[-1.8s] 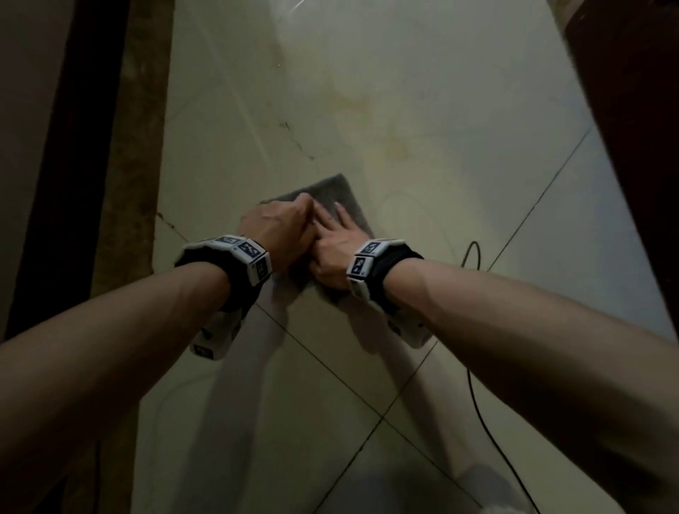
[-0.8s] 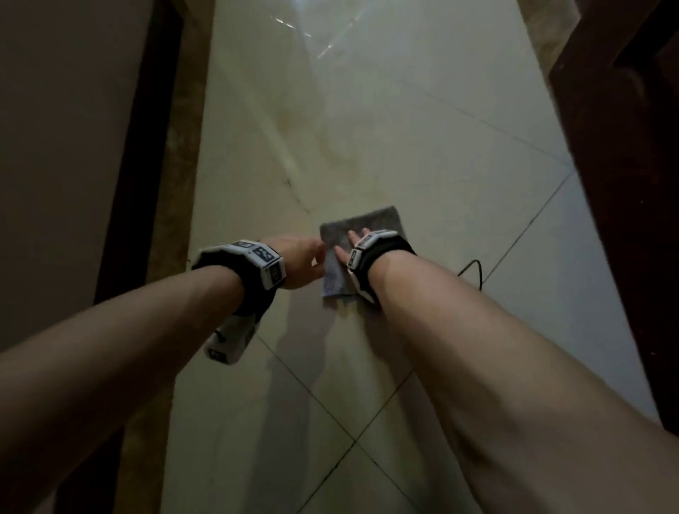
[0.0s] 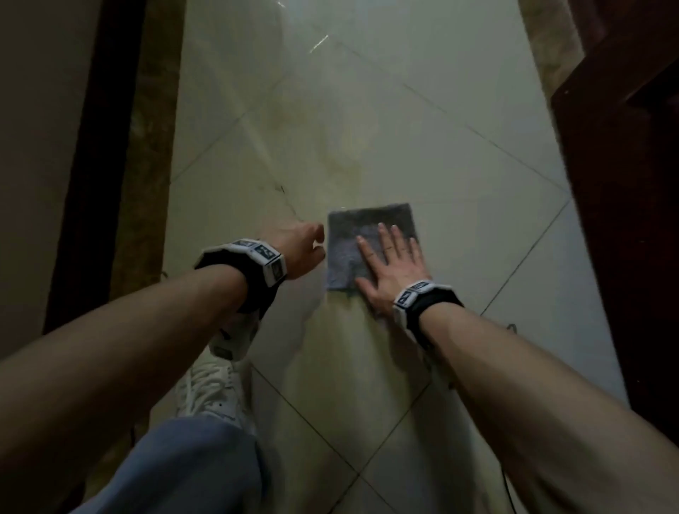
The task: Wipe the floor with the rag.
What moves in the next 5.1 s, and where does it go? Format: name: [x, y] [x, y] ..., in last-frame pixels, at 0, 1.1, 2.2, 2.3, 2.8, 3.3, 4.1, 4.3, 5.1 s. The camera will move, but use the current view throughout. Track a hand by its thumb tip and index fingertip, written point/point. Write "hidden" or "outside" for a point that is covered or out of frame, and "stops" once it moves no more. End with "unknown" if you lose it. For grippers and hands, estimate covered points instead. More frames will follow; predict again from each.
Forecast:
folded gray rag: [373, 248] [309, 227] [358, 215] [382, 210] [262, 228] [378, 198] [233, 225] [317, 184] [254, 223]
left hand: [324, 245]/[320, 236] [247, 221]/[244, 215] [266, 209]/[263, 203] [274, 204]/[271, 198] [235, 222]/[232, 219] [269, 194]/[267, 189] [206, 207]/[204, 205] [224, 201]/[222, 196] [222, 203]/[221, 199]
right hand: [357, 277]/[362, 236] [292, 259]/[290, 217] [331, 236]/[340, 201] [355, 230]/[367, 196] [225, 259]/[228, 219] [349, 217]/[359, 187] [220, 264]/[205, 229] [304, 207]/[299, 176] [240, 262]/[223, 230]

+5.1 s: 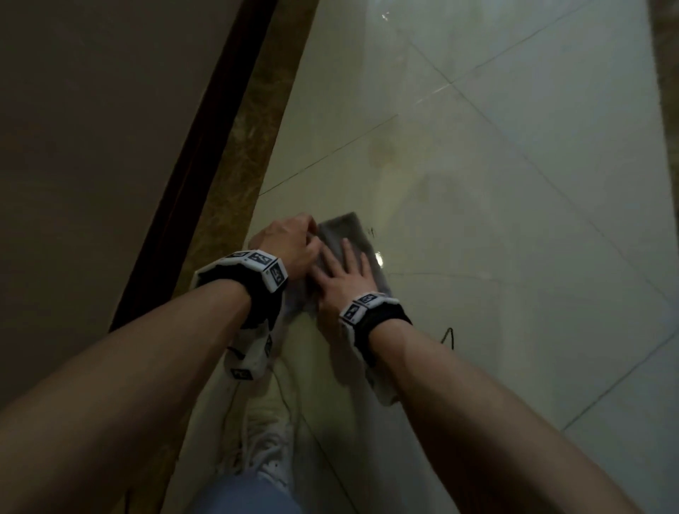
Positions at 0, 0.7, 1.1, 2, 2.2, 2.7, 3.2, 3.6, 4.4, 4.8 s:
folded gray rag: [337, 261] [592, 307] [596, 305] [448, 203] [448, 200] [446, 204] [431, 208] [376, 196] [366, 184] [408, 174]
left hand: [318, 237]/[316, 231] [462, 262]/[456, 252] [438, 251]/[433, 243] [401, 113]/[397, 117] [386, 100]/[384, 104] [414, 68]/[408, 78] [407, 77]/[401, 84] [387, 114]/[384, 116] [356, 113]/[356, 112] [376, 110]/[375, 109]
right hand: [314, 298]/[304, 259] [558, 316]/[576, 284] [556, 313]/[575, 280] [418, 225]/[428, 188] [422, 224]/[429, 190] [426, 215]/[429, 192] [394, 223]/[410, 189] [349, 222]/[350, 180] [348, 203]/[349, 166] [378, 187]/[392, 153]

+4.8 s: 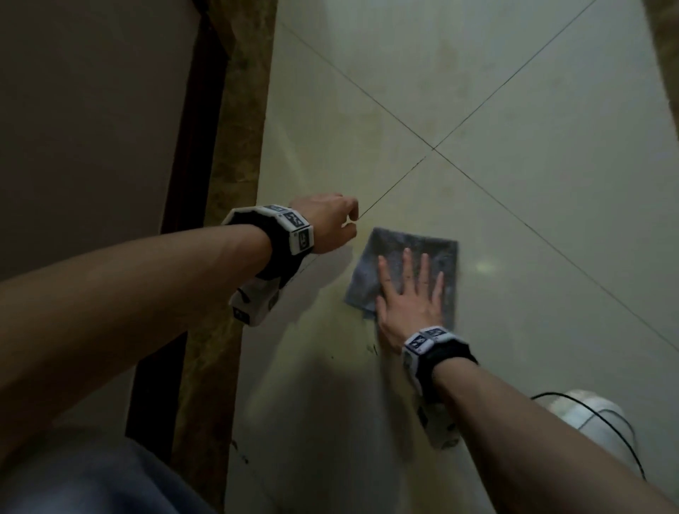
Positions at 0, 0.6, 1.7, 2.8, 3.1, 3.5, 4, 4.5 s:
folded gray rag: [405, 278] [399, 258] [450, 260] [646, 278] [509, 241] [358, 279] [468, 217] [365, 203]
left hand: [358, 220]/[356, 212] [327, 211]/[324, 202] [410, 205]/[408, 198] [496, 236]/[493, 232] [452, 221]/[450, 219] [389, 208]/[387, 202] [329, 193]/[326, 187] [324, 183]/[323, 179]
right hand: [374, 296]/[383, 254] [382, 276]/[384, 236] [456, 283]/[429, 242] [606, 281]/[632, 254] [469, 266]/[483, 222] [373, 328]/[339, 282] [429, 230]/[450, 196] [341, 243]/[339, 201]

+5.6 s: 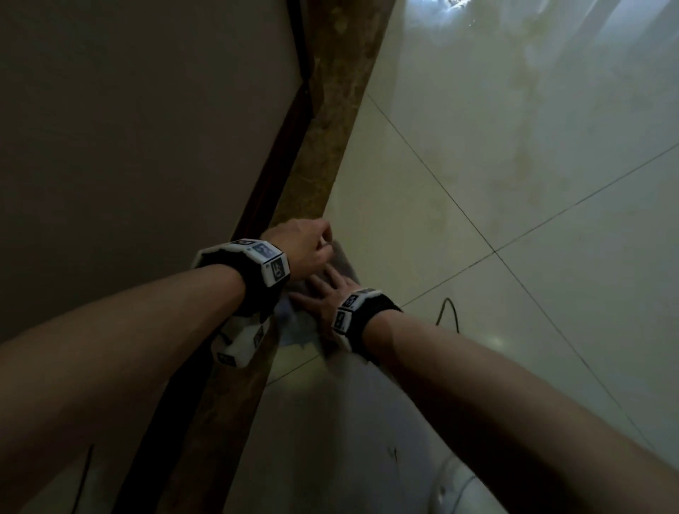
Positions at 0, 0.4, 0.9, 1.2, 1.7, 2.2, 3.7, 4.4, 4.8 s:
folded gray rag: [316, 295] [394, 234] [396, 233] [397, 234] [439, 237] [554, 252] [466, 229] [428, 203] [517, 204]
left hand: [333, 245]/[330, 240] [326, 218]/[321, 216] [336, 175]/[328, 175] [368, 171]/[361, 167] [432, 145]/[427, 141] [515, 193]/[514, 190] [504, 186]/[499, 181] [463, 145]/[458, 144] [431, 138]/[426, 135]
right hand: [318, 337]/[290, 291] [388, 268]/[375, 222] [378, 272]/[374, 228] [380, 259]/[378, 226] [420, 255]/[422, 222] [521, 258]/[542, 238] [453, 252]/[452, 214] [403, 217]/[403, 190] [496, 214]/[507, 187]

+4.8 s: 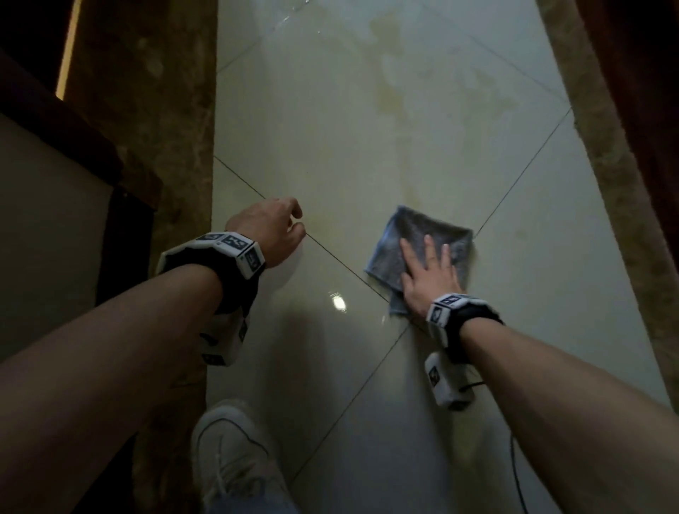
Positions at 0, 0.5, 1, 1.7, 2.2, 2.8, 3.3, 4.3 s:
folded gray rag: [419, 258] [270, 281] [393, 247] [366, 243] [315, 243] [254, 244] [267, 248] [484, 255]
left hand: [305, 222]/[299, 213] [273, 231]/[269, 224] [317, 223]/[312, 214] [337, 228]/[332, 221] [289, 235]/[285, 229] [222, 245]/[220, 234] [221, 235]/[218, 224] [467, 165]/[461, 157]
right hand: [401, 274]/[404, 239] [243, 331]/[231, 283] [377, 275]/[374, 232] [348, 282]/[338, 234] [309, 286]/[289, 243] [248, 285]/[224, 252] [256, 293]/[234, 253] [456, 269]/[464, 236]

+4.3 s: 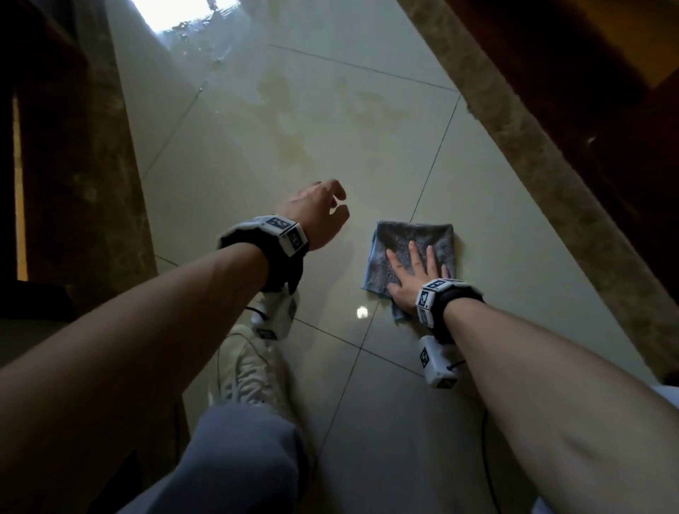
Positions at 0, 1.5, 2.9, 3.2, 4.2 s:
folded gray rag: [411, 265] [325, 233] [303, 230] [352, 196] [351, 193]
left hand: [345, 205]/[342, 196] [270, 237]/[269, 234] [261, 219]/[264, 216] [247, 220]/[250, 220] [237, 220]/[239, 218]
right hand: [388, 286]/[389, 252] [304, 267]/[303, 227] [303, 267]/[280, 230] [348, 225]/[336, 189] [347, 219]/[336, 188]

